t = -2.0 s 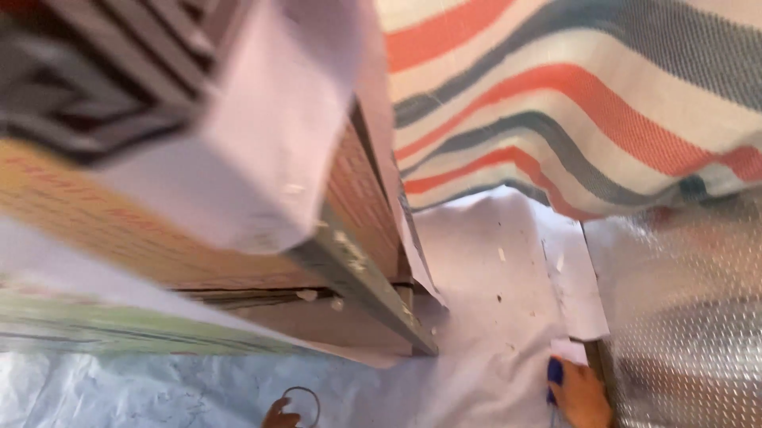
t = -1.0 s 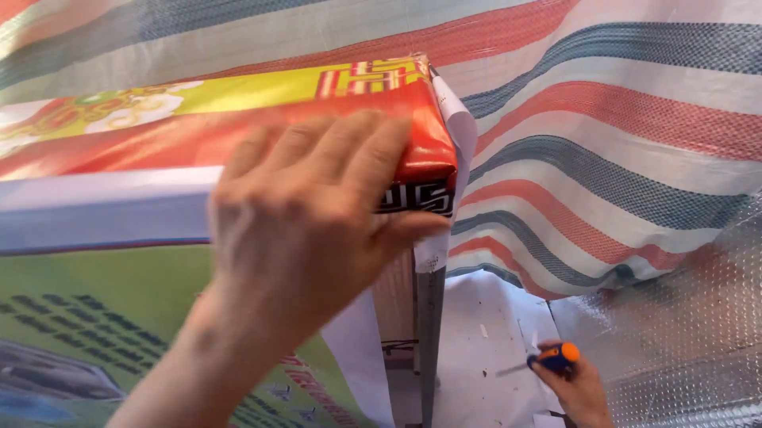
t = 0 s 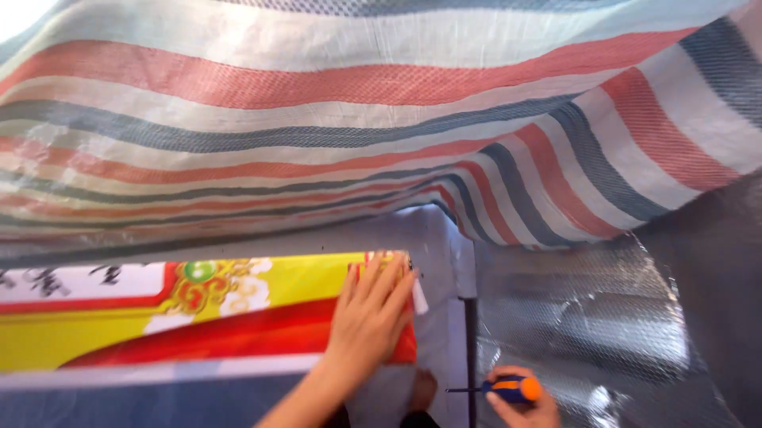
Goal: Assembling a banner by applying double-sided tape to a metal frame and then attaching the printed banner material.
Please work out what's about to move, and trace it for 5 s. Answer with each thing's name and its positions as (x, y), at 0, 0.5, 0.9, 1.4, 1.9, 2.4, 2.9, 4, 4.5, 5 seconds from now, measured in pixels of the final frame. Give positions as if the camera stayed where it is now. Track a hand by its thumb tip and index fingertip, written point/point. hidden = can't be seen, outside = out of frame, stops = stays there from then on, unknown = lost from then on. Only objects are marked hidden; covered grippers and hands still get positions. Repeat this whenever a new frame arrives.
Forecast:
blue and orange screwdriver: (502, 389) outside outside outside outside (342, 373) (317, 345) (213, 350) (269, 370) (326, 389)
left hand: (407, 312)/(412, 279) (364, 332)/(359, 289) (180, 410)/(160, 364) outside/(249, 383) (195, 384)/(190, 358) (178, 344)/(176, 335) (93, 337)/(80, 336) outside (11, 348)/(19, 353) (127, 362)/(131, 342)
right hand: (491, 402)/(497, 377) outside/(531, 412) outside outside outside (282, 352)/(281, 333) (247, 325)/(244, 337) (125, 346)/(115, 339) (125, 354)/(112, 338) (265, 345)/(245, 327)

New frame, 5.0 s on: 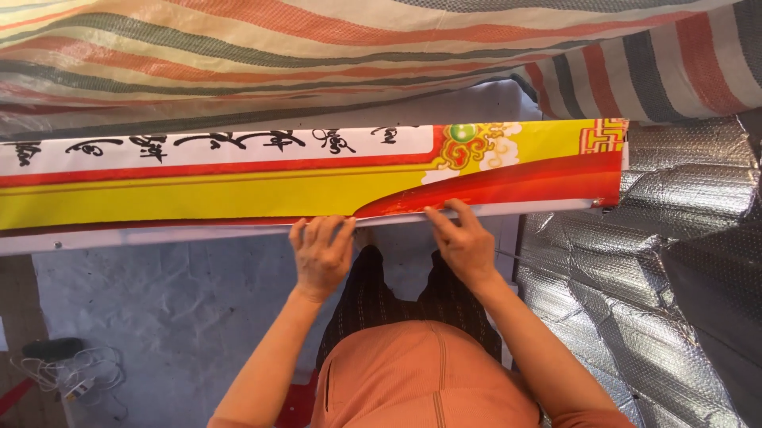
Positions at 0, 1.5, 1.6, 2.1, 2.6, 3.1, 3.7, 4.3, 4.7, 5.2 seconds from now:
blue and orange screwdriver: (491, 248) (667, 269) (665, 268) (643, 253) (635, 232) (620, 226) (634, 236) (641, 254) stops
left hand: (349, 232)/(353, 219) (486, 260)/(512, 242) (496, 261)/(524, 238) (491, 255)/(524, 235) (490, 255)/(521, 236) (491, 259)/(514, 242) (581, 328)/(596, 299) (489, 244)/(523, 216) (488, 243)/(520, 216) (487, 243)/(518, 211)
right hand: (436, 222)/(426, 209) (694, 243)/(703, 237) (711, 253)/(723, 248) (692, 240)/(689, 243) (636, 231)/(659, 201) (633, 232)/(644, 205) (622, 247)/(658, 217) (649, 272)/(653, 249) (632, 272)/(639, 258) (637, 276)/(642, 262)

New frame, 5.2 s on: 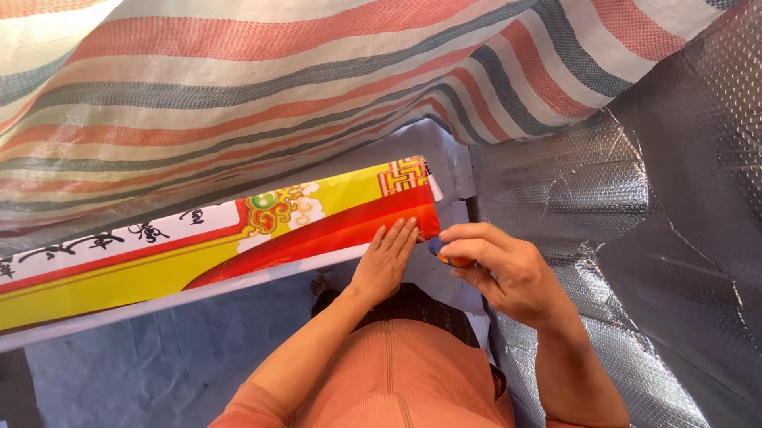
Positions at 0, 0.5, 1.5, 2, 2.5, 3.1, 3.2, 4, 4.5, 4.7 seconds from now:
blue and orange screwdriver: (441, 247) (456, 243) (460, 247) (460, 247) (455, 237) (459, 242) (456, 246) (454, 248) (456, 252) (449, 252)
right hand: (445, 263)/(443, 250) (445, 256)/(465, 232) (456, 262)/(461, 241) (457, 259)/(464, 239) (472, 256)/(465, 245) (465, 259)/(460, 237) (463, 261)/(460, 240) (459, 272)/(461, 257) (454, 273)/(463, 251) (455, 275)/(452, 261)

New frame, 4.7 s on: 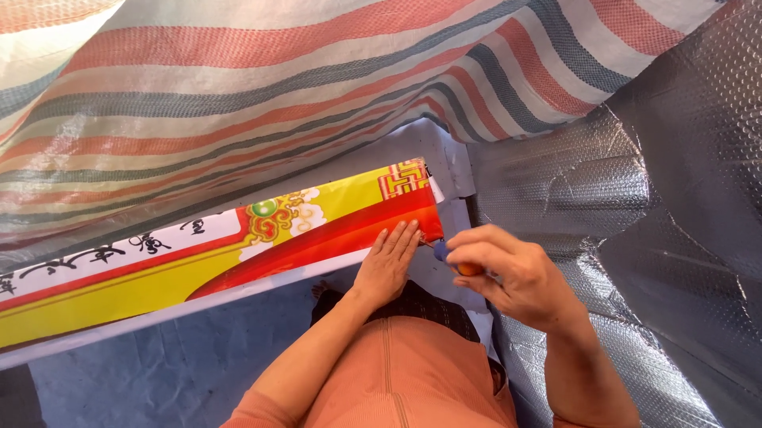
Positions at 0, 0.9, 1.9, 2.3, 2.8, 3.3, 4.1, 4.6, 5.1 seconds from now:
blue and orange screwdriver: (445, 252) (449, 250) (488, 251) (535, 243) (549, 233) (528, 226) (535, 224) (533, 219) (530, 220)
left hand: (402, 275)/(418, 232) (401, 274)/(418, 233) (393, 280)/(416, 240) (346, 283)/(365, 247) (352, 286)/(370, 249) (352, 290)/(364, 251) stops
right hand: (453, 275)/(449, 262) (459, 266)/(454, 254) (477, 263)/(481, 246) (522, 252)/(544, 235) (552, 248)/(559, 224) (540, 232)/(556, 222) (556, 240)/(550, 215) (549, 233)/(558, 206) (550, 230)/(554, 207)

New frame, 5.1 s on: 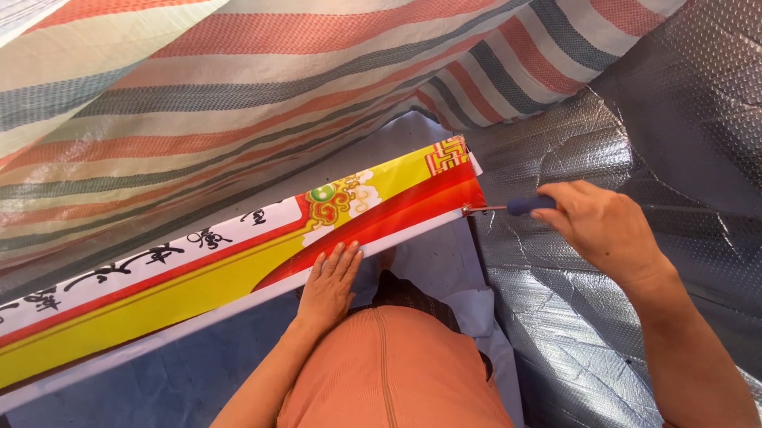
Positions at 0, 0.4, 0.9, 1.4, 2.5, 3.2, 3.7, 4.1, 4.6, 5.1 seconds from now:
blue and orange screwdriver: (520, 206) (527, 204) (524, 202) (525, 202) (522, 200) (508, 215) (495, 210) (489, 212) stops
left hand: (351, 291)/(359, 250) (352, 290)/(360, 249) (352, 287)/(359, 247) (351, 285)/(358, 246) (348, 283)/(355, 244) (417, 253)/(440, 222) (412, 244)/(434, 212) (407, 241)/(427, 212) stops
right hand: (540, 213)/(541, 192) (546, 219)/(544, 190) (542, 211)/(549, 182) (554, 213)/(554, 187) (549, 215)/(542, 189) (516, 229)/(515, 205) (492, 226)/(489, 206) (489, 225)/(485, 204) (489, 218)/(493, 194) (500, 223)/(492, 209)

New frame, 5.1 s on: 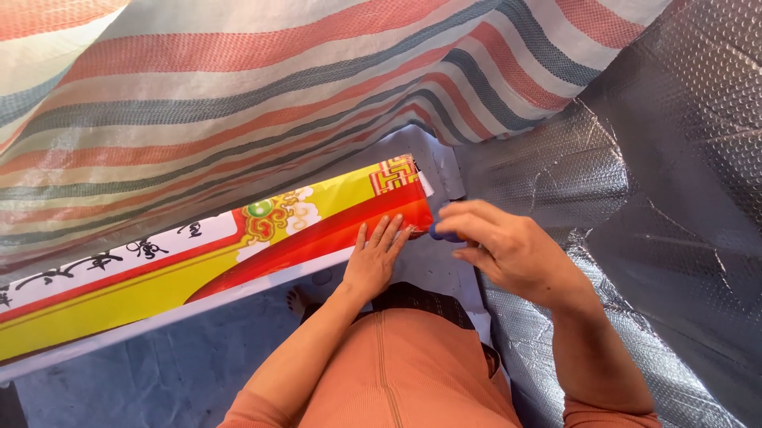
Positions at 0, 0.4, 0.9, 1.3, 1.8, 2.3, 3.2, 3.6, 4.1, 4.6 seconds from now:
left hand: (388, 255)/(410, 228) (386, 255)/(408, 227) (385, 254)/(409, 226) (384, 256)/(408, 226) (385, 258)/(408, 226) (385, 262)/(409, 226) (319, 305)/(318, 278) (324, 305)/(320, 278) (293, 331)/(287, 300) (254, 347)/(242, 321)
right hand: (451, 245)/(443, 230) (445, 246)/(438, 226) (447, 252)/(443, 227) (447, 249)/(441, 234) (448, 246)/(449, 218) (446, 250)/(444, 232) (455, 256)/(448, 232) (450, 264)/(452, 232) (454, 274)/(449, 230) (456, 262)/(456, 234)

